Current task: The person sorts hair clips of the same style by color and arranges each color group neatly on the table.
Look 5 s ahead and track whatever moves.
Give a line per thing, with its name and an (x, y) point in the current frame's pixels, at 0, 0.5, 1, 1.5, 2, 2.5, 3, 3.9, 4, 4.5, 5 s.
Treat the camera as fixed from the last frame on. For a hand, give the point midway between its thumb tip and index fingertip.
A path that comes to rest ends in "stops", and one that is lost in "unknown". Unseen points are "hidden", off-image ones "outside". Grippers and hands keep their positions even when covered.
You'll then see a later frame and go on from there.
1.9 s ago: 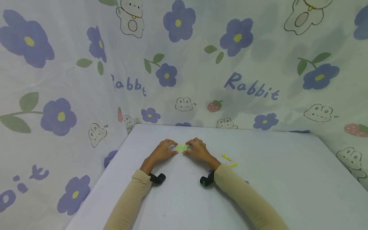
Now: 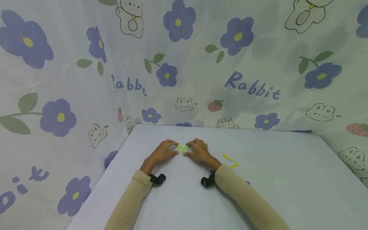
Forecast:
left hand: (174, 149) (174, 147) (185, 147) (198, 160) (210, 168) (215, 170) stops
right hand: (181, 151) (184, 147) (203, 144) (226, 157) (227, 169) (223, 173) stops

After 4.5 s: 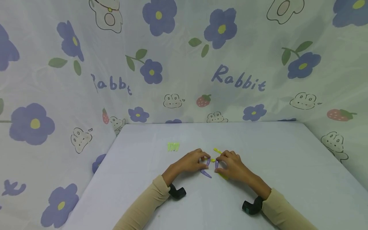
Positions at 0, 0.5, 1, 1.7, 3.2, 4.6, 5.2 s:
purple hair clip: (208, 162) (208, 162) (205, 161) (183, 156) (167, 156) stops
purple hair clip: (217, 165) (217, 164) (217, 161) (204, 156) (171, 155) stops
left hand: (207, 164) (206, 164) (203, 163) (181, 160) (163, 158) stops
right hand: (213, 168) (213, 168) (213, 165) (201, 159) (166, 158) stops

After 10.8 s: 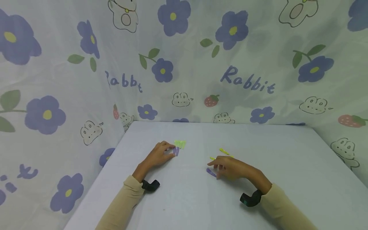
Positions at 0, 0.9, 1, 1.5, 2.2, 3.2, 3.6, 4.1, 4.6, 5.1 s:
purple hair clip: (211, 172) (211, 173) (210, 172) (211, 173) (212, 172) (207, 162) (202, 158) (197, 154) (191, 152) (185, 149)
right hand: (210, 173) (208, 177) (208, 177) (208, 177) (209, 176) (204, 164) (199, 160) (193, 157) (187, 154) (182, 151)

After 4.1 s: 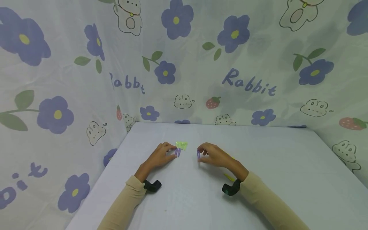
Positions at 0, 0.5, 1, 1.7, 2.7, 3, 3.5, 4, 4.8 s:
purple hair clip: (198, 155) (193, 152) (187, 150) (182, 150) stops
right hand: (195, 158) (189, 155) (184, 151) (178, 152) stops

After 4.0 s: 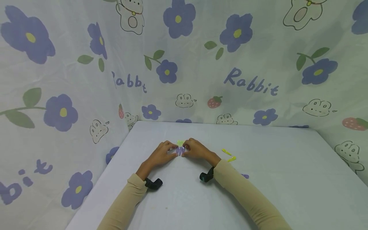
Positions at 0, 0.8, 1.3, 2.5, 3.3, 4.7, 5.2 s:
right hand: (179, 152) (179, 152) (179, 152) (211, 153) (239, 169) (243, 176) (241, 179)

